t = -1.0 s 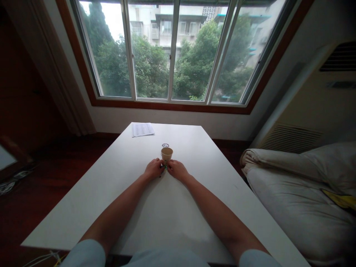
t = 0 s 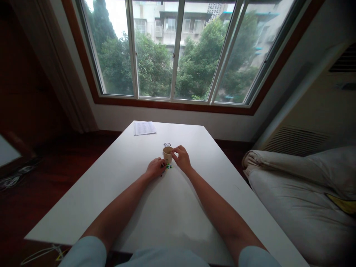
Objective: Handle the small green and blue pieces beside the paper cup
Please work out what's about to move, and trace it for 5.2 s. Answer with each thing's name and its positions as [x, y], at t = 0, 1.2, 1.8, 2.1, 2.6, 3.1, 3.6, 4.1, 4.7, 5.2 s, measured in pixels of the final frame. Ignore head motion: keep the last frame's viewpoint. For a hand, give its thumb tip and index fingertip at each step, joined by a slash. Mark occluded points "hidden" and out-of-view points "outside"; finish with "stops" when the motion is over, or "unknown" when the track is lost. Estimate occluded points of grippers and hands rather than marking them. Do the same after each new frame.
left hand: [165, 166]/[165, 166] [166, 169]/[166, 167] [167, 169]/[168, 167] [167, 168]/[168, 167] [169, 165]/[168, 167] [166, 159]/[167, 160] [165, 159]/[167, 151] [164, 161]/[166, 151] [158, 157]/[159, 152] [160, 162]/[162, 162]
right hand: [173, 153]/[172, 153] [182, 150]/[180, 150] [177, 156]/[176, 158] [176, 157]/[176, 159] [176, 157]/[175, 159] [175, 157]/[175, 159] [175, 157]/[175, 159] [175, 157]/[174, 159] [174, 160]/[174, 161] [172, 165]/[174, 164]

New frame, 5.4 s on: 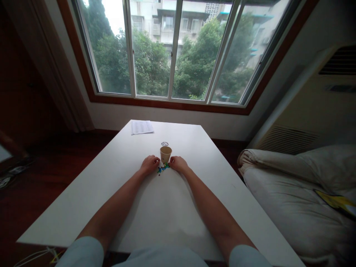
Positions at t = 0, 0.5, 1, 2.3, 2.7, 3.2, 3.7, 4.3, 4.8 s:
left hand: [158, 162]/[160, 162] [160, 163]/[162, 164] [161, 164]/[163, 164] [164, 167]/[164, 165] [164, 167]/[164, 165] [163, 167]/[164, 165] [163, 167]/[164, 165] [162, 173]/[164, 166] [161, 174]/[164, 165]
right hand: [169, 165]/[171, 164] [167, 165]/[170, 166] [169, 166]/[170, 165] [174, 158]/[174, 159] [175, 150]/[176, 152] [169, 152]/[170, 153] [173, 150]/[173, 150] [170, 171]/[170, 167] [171, 169]/[170, 167]

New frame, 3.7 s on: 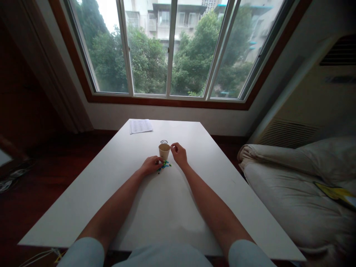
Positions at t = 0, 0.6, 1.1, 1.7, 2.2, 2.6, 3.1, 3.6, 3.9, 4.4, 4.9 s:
left hand: [162, 165]/[164, 163] [161, 171]/[164, 164] [160, 172]/[163, 163] [160, 166]/[160, 164] [159, 167]/[160, 164] [159, 169]/[160, 164] [159, 168]/[160, 164] [160, 168]/[160, 164] [160, 168]/[160, 164] [156, 167]/[160, 165] [157, 166]/[160, 166]
right hand: [172, 147]/[172, 148] [170, 168]/[169, 165] [171, 166]/[169, 165] [171, 166]/[170, 163] [171, 165]/[171, 164] [169, 166]/[169, 164] [171, 165]/[169, 165] [171, 165]/[169, 165] [171, 166]/[169, 165] [169, 160]/[167, 160] [167, 155]/[165, 155]

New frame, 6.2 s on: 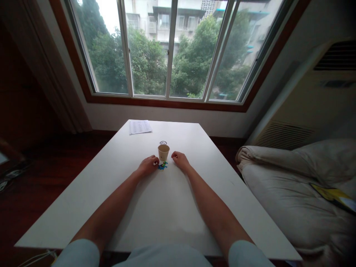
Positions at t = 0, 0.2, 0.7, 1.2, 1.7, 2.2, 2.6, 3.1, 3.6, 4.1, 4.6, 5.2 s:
right hand: [175, 158]/[172, 158] [172, 162]/[170, 161] [171, 164]/[167, 162] [170, 164]/[167, 162] stops

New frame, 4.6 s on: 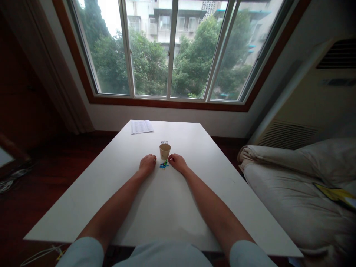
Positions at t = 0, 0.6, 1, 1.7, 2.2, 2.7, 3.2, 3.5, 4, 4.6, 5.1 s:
left hand: [154, 161]/[156, 161] [156, 158]/[157, 159] [159, 148]/[159, 149] [159, 143]/[161, 143] [153, 156]/[155, 156] [159, 163]/[159, 163] [164, 169]/[163, 165] [162, 166]/[162, 166] [162, 166]/[162, 166] [161, 166]/[162, 166] [159, 164]/[159, 164]

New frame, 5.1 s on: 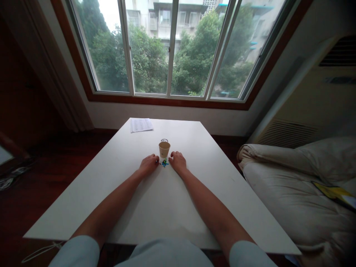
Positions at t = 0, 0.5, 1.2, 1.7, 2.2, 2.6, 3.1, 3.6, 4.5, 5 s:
left hand: [159, 162]/[158, 163] [157, 163]/[158, 163] [158, 163]/[160, 163] [156, 162]/[158, 162] [156, 162]/[157, 163] [156, 160]/[158, 160] [156, 160]/[157, 162] [155, 158]/[156, 158] [157, 156]/[156, 159] [155, 153]/[157, 155]
right hand: [171, 158]/[172, 157] [173, 159]/[172, 159] [174, 156]/[172, 155] [173, 154]/[171, 153] [173, 153]/[170, 152] [174, 152]/[171, 151] [171, 153]/[167, 151] [168, 154]/[165, 148] [177, 150]/[176, 148] [176, 150]/[175, 150]

